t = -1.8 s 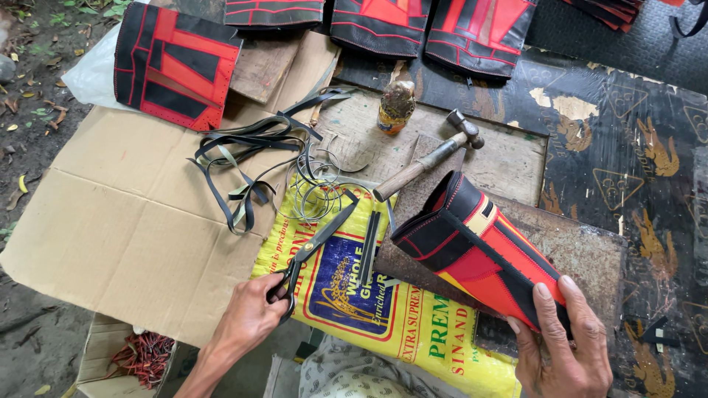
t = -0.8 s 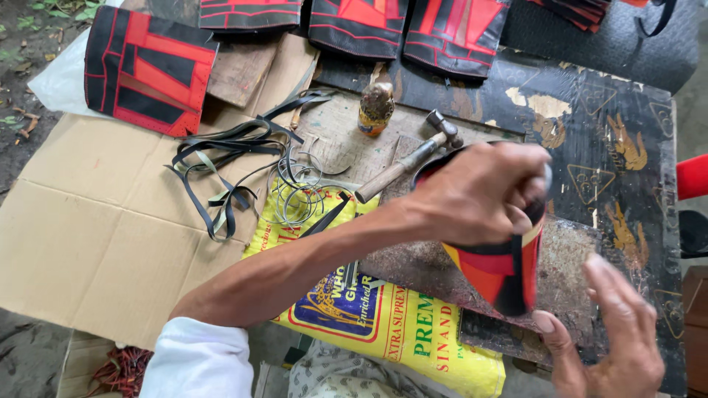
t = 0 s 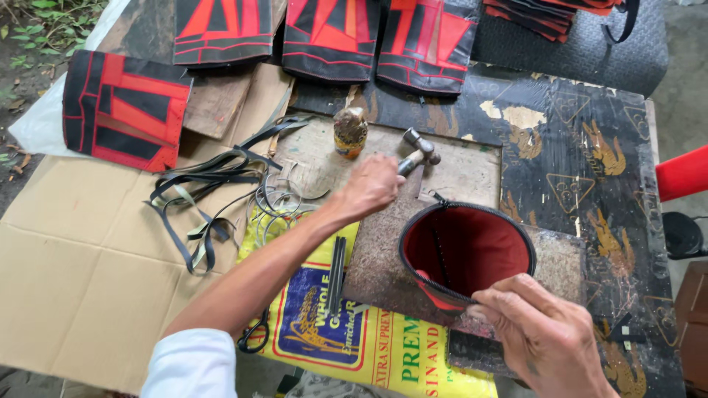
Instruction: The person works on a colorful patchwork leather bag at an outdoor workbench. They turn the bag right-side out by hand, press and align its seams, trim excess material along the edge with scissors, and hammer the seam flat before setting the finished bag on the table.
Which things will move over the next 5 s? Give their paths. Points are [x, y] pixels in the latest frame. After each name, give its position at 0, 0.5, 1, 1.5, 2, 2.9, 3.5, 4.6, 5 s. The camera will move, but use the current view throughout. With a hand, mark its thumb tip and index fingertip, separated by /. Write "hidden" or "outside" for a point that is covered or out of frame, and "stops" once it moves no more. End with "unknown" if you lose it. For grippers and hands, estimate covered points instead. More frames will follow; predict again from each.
red, black and yellow patchwork leather bag: [466, 256] [475, 259] [469, 253] [459, 256] [486, 292] [464, 277] [474, 259] [445, 233] [402, 220]
ball-peen hammer with wooden handle: [399, 170] [406, 132] [519, 92] [491, 180] [488, 238] [482, 236] [483, 251] [467, 266] [446, 245]
left hand: [400, 179]/[389, 182] [455, 104]/[448, 97] outside [513, 209]/[520, 198] [502, 263]/[494, 230] [485, 249]/[480, 232] [482, 267]/[486, 251] [476, 280]/[472, 266] [444, 257]/[442, 244]
right hand: [490, 308]/[485, 295] [493, 315]/[493, 297] [474, 301]/[478, 287] [452, 313]/[462, 299] [461, 331]/[468, 308] [435, 313]/[443, 295] [452, 313]/[463, 301] [445, 309]/[466, 308] [423, 294]/[429, 274]

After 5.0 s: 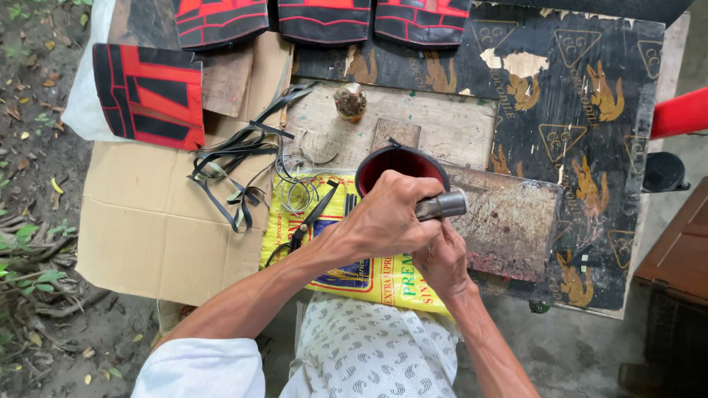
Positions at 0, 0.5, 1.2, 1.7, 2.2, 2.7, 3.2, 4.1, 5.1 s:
red, black and yellow patchwork leather bag: [400, 177] [414, 175] [412, 167] [430, 193] [425, 194] [431, 194] [412, 166] [393, 178] [407, 163]
ball-peen hammer with wooden handle: [431, 207] [427, 202] [428, 184] [423, 167] [423, 168] [425, 167] [430, 190] [421, 213] [305, 238]
left hand: [427, 219]/[427, 208] [432, 212]/[432, 201] [429, 200]/[433, 185] [424, 178]/[418, 171] [424, 173]/[421, 163] [424, 175]/[420, 166] [429, 205]/[438, 186] [425, 224]/[430, 209] [319, 211]/[331, 224]
right hand: [418, 238]/[422, 223] [426, 234]/[432, 216] [420, 230]/[419, 219] [416, 228]/[413, 216] [408, 226]/[410, 217] [404, 227]/[408, 218] [422, 234]/[428, 217] [441, 224]/[451, 219] [435, 183]/[426, 141]

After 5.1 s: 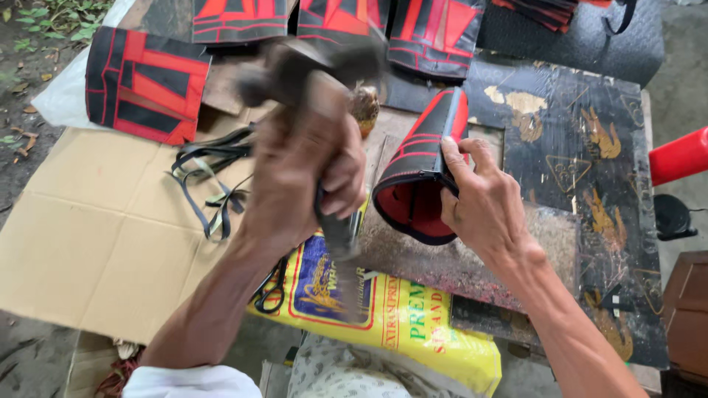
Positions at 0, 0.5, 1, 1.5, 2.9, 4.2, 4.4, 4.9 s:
red, black and yellow patchwork leather bag: [423, 166] [412, 187] [402, 223] [406, 198] [398, 198] stops
ball-peen hammer with wooden handle: [326, 177] [383, 293] [365, 281] hidden [360, 266] [366, 275] stops
left hand: [353, 133]/[361, 164] [420, 248]/[422, 248] [366, 288]/[367, 283] [388, 253]/[387, 244] [346, 292]/[347, 261] [334, 331]/[335, 295] [332, 326]/[334, 293] [343, 320]/[343, 287]
right hand: [452, 191]/[446, 139] [422, 253]/[403, 202] [397, 227]/[416, 180] [393, 197]/[414, 151] [398, 191]/[408, 144] [395, 209]/[410, 143] [395, 203]/[409, 137] [392, 212]/[406, 148]

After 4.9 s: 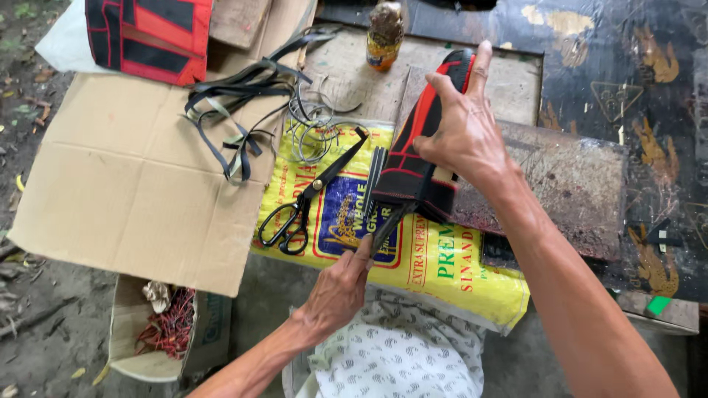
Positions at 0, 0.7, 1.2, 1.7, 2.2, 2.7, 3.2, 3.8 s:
red, black and yellow patchwork leather bag: [425, 135] [421, 138] [419, 143] [420, 147] [419, 147] [423, 148] [438, 159] [424, 141]
ball-peen hammer with wooden handle: [392, 221] [388, 219] hidden hidden hidden [390, 224] [402, 236] hidden
left hand: [368, 263]/[367, 230] [373, 252]/[374, 218] [383, 231]/[387, 211] [400, 220]/[408, 204] [390, 227]/[396, 212] [366, 270]/[366, 237] [395, 250]/[409, 242] [400, 217]/[404, 205]
right hand: [418, 148]/[433, 74] [419, 150]/[432, 80] [414, 144]/[437, 64] [421, 121]/[436, 69] [413, 121]/[437, 69] [417, 127]/[438, 76] [449, 122]/[477, 88] [401, 133]/[484, 51]

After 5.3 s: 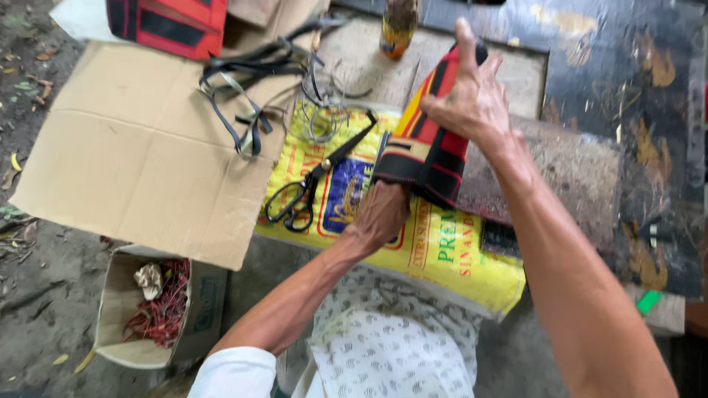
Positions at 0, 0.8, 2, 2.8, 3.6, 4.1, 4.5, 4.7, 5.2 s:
red, black and yellow patchwork leather bag: [431, 130] [434, 126] [433, 130] [432, 134] [429, 139] [430, 137] [434, 125] [434, 126] [510, 134]
ball-peen hammer with wooden handle: hidden [389, 195] [387, 202] [388, 207] hidden hidden hidden hidden [428, 214]
left hand: [405, 197]/[405, 196] [377, 218]/[380, 193] [368, 239]/[367, 208] [357, 256]/[358, 224] [397, 213]/[402, 204] [406, 199]/[412, 188] [410, 192]/[418, 174] [400, 209]/[404, 198] [373, 272]/[378, 238]
right hand: [429, 103]/[468, 18] [434, 96]/[474, 9] [435, 108]/[471, 22] [428, 111]/[462, 22] [419, 111]/[456, 25] [427, 111]/[464, 26] [418, 172]/[457, 62] [437, 203]/[443, 107] [541, 169]/[566, 119]

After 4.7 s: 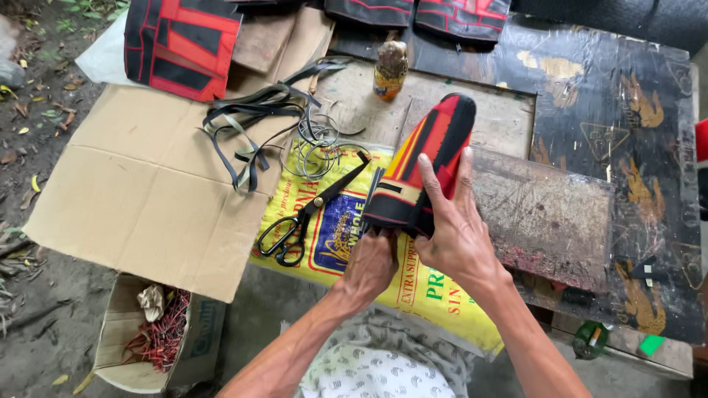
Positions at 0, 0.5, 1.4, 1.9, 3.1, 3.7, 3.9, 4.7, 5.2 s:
red, black and yellow patchwork leather bag: [423, 166] [499, 173] [516, 196] [502, 165] [503, 186] [497, 228] [508, 228] [469, 238] [471, 240]
ball-peen hammer with wooden handle: hidden [409, 257] [461, 106] stops
left hand: [392, 243]/[397, 232] [361, 309]/[367, 274] [508, 130]/[486, 141] [485, 142]/[508, 115] [560, 129]/[546, 130] [532, 169]/[519, 169] [567, 157]/[542, 152] [478, 185]/[489, 176] [488, 175]/[501, 172]
right hand: [424, 241]/[427, 152] [531, 207]/[552, 161] [525, 245]/[517, 233] [477, 230]/[483, 214] [450, 233]/[460, 219] [471, 308]/[461, 284] [477, 313]/[468, 290] [438, 283]/[444, 249] [438, 277]/[440, 240]

